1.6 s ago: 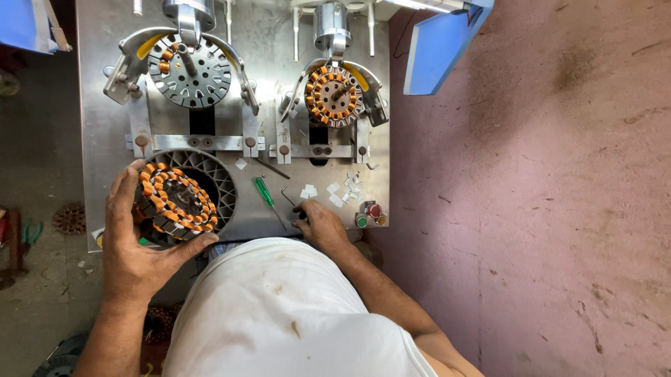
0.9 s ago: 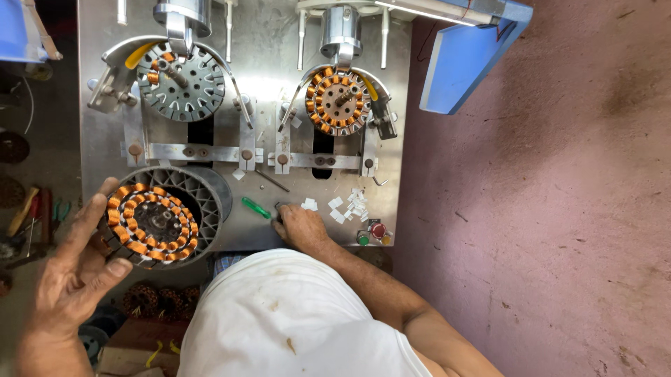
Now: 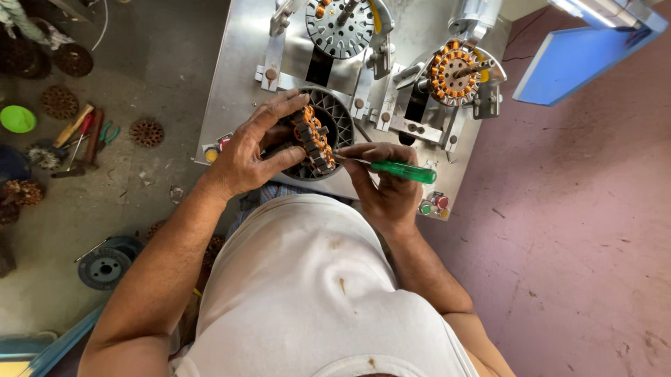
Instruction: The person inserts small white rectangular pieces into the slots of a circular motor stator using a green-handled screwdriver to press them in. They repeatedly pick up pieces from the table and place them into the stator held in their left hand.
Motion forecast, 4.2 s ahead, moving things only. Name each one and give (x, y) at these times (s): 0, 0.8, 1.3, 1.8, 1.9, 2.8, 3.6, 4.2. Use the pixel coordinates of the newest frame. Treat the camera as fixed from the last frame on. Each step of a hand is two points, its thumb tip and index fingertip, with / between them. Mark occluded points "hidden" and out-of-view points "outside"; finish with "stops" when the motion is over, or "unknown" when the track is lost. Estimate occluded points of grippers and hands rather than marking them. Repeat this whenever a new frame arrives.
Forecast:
copper-wound motor stator: (313, 138) (298, 132) (294, 139) (280, 136) (281, 137) (278, 140) (289, 140) (310, 149)
green-handled screwdriver: (388, 168) (357, 142) (359, 151) (345, 136) (330, 133) (310, 110) (344, 175) (339, 179)
left hand: (304, 156)/(304, 101) (300, 154)/(306, 119) (297, 156)/(301, 123) (302, 176)/(268, 128) (305, 179)/(273, 138) (301, 171)/(272, 154) (311, 181)/(276, 102) (314, 197)/(292, 130)
right hand: (349, 166)/(372, 154) (328, 144)/(359, 133) (328, 146)/(355, 136) (321, 138)/(349, 120) (311, 138)/(332, 117) (303, 129)/(314, 97) (344, 189)/(348, 168) (398, 191)/(401, 186)

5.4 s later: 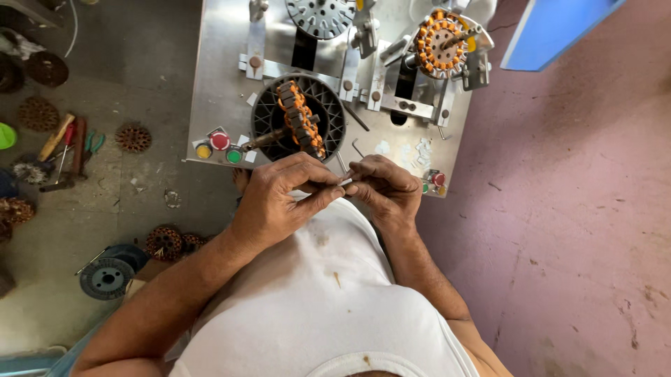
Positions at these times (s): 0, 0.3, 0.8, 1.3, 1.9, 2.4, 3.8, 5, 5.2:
copper-wound motor stator: (300, 120) (300, 120) (311, 128) (315, 127) (315, 131) (313, 134) (303, 136) (288, 136) (288, 136)
small white rectangular piece: (345, 182) (325, 194) (339, 144) (336, 141) (331, 138) (331, 139) hidden hidden hidden
left hand: (341, 193)/(336, 179) (321, 200)/(317, 195) (334, 180)/(304, 94) (324, 159)/(306, 88) (318, 148)/(308, 89) (314, 148)/(310, 93) (316, 159)/(305, 96) (298, 156)/(288, 140) (299, 156)/(290, 141)
right hand: (349, 189)/(353, 169) (330, 197)/(334, 191) (343, 153)/(346, 141) (338, 148)/(344, 138) (335, 144)/(338, 139) (332, 145)/(335, 142) (330, 145)/(331, 135) (318, 142)/(314, 131) (314, 144)/(309, 134)

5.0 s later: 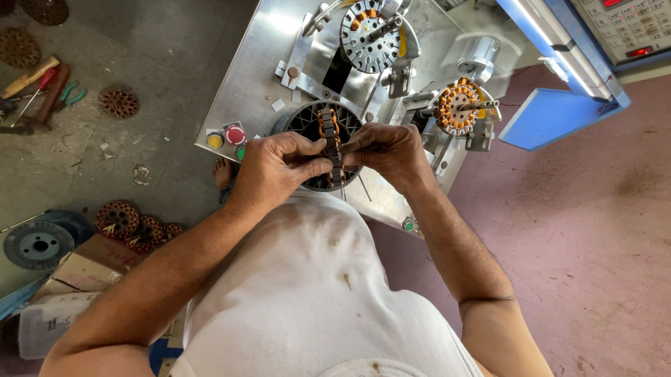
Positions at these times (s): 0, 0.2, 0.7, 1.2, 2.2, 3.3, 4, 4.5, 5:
copper-wound motor stator: (331, 146) (332, 145) (336, 146) (346, 146) (345, 145) (337, 142) (338, 145) stops
green-handled screwdriver: (344, 195) (344, 195) (344, 195) (344, 195) (408, 203) (391, 193) (389, 193) (401, 189) (376, 172)
left hand: (328, 166)/(322, 150) (329, 166)/(323, 151) (329, 156)/(328, 148) (325, 145)/(321, 125) (343, 177)/(351, 122) (335, 170)/(346, 126) (334, 168)/(344, 124) (331, 151)/(345, 127) (342, 187)/(330, 159)
right hand: (347, 159)/(347, 148) (344, 160)/(343, 149) (346, 155)/(349, 140) (373, 179)/(375, 176) (385, 192)/(396, 184) (367, 176)/(388, 175) (359, 174)/(380, 177) (367, 172)/(393, 173) (356, 165)/(376, 155)

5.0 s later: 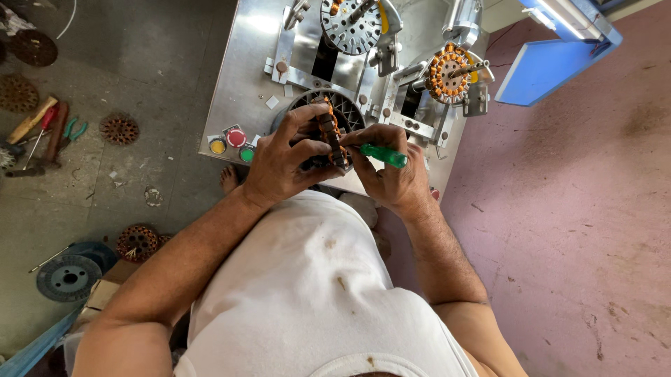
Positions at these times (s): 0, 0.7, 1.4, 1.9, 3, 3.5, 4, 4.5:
copper-wound motor stator: (331, 134) (329, 134) (322, 122) (320, 114) (337, 119) (329, 116) (325, 112) (320, 120)
green-handled screwdriver: (374, 152) (377, 128) (364, 142) (349, 154) stops
left hand: (343, 173)/(326, 146) (341, 170)/(320, 154) (334, 163)/(321, 131) (334, 155)/(325, 120) (372, 142)/(364, 120) (360, 153)/(355, 131) (349, 159)/(346, 139) (371, 166)/(362, 151)
right hand: (353, 148)/(371, 135) (350, 141)/(364, 120) (367, 168)/(370, 146) (354, 168)/(356, 150) (404, 183)/(406, 175) (417, 178)/(420, 170) (409, 178)/(414, 170) (410, 174)/(414, 172)

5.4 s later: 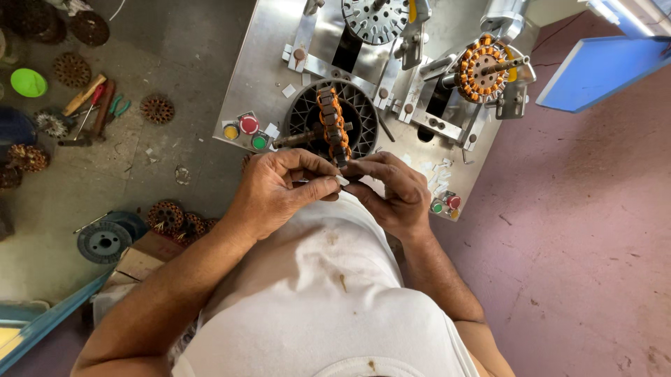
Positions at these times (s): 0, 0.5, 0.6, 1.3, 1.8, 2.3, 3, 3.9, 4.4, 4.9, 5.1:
copper-wound motor stator: (332, 126) (332, 126) (332, 126) (333, 141) (335, 142) (335, 145) (335, 145) (334, 143) (326, 141) (320, 136) (321, 135)
small white rectangular piece: (342, 180) (332, 194) (335, 195) (348, 162) (345, 162) (341, 164) (342, 164) (341, 161) (337, 158) hidden hidden
left hand: (332, 184)/(333, 173) (328, 200)/(324, 192) (330, 200)/(324, 192) (333, 175)/(337, 120) (331, 173)/(339, 125) (325, 172)/(334, 128) (325, 172)/(333, 128) (326, 170)/(326, 120) (314, 169)/(309, 121) (310, 163)/(304, 147) (311, 164)/(306, 149)
right hand: (345, 187)/(351, 171) (333, 204)/(339, 195) (334, 202)/(341, 189) (350, 169)/(357, 164) (351, 169)/(352, 169) (348, 172)/(349, 164) (346, 166)/(349, 158) (345, 164)/(346, 152) (341, 163)/(339, 148) (337, 153)/(335, 146) (334, 154)/(331, 150)

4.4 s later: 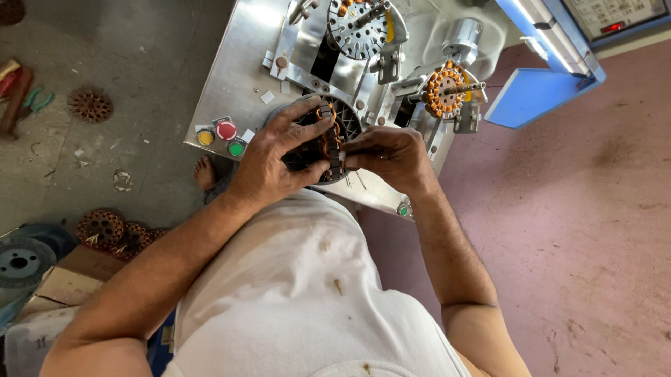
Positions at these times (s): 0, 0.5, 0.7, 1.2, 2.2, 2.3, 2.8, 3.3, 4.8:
copper-wound motor stator: (331, 140) (324, 136) (325, 135) (324, 136) (342, 144) (343, 143) (345, 141) stops
green-handled screwdriver: (347, 180) (347, 180) (347, 180) (347, 180) (410, 172) (423, 193) (382, 204) (372, 206) (412, 191)
left hand: (325, 166)/(327, 120) (322, 160)/(315, 144) (323, 161)/(317, 146) (319, 157)/(315, 145) (340, 187)/(346, 118) (339, 180)/(348, 118) (343, 175)/(352, 124) (337, 170)/(351, 124) (345, 179)/(337, 130)
right hand: (347, 162)/(346, 147) (343, 152)/(343, 145) (342, 153)/(341, 148) (340, 147)/(347, 133) (377, 177)/(388, 172) (388, 184)/(406, 182) (357, 178)/(375, 180) (352, 178)/(375, 186) (368, 171)/(392, 169)

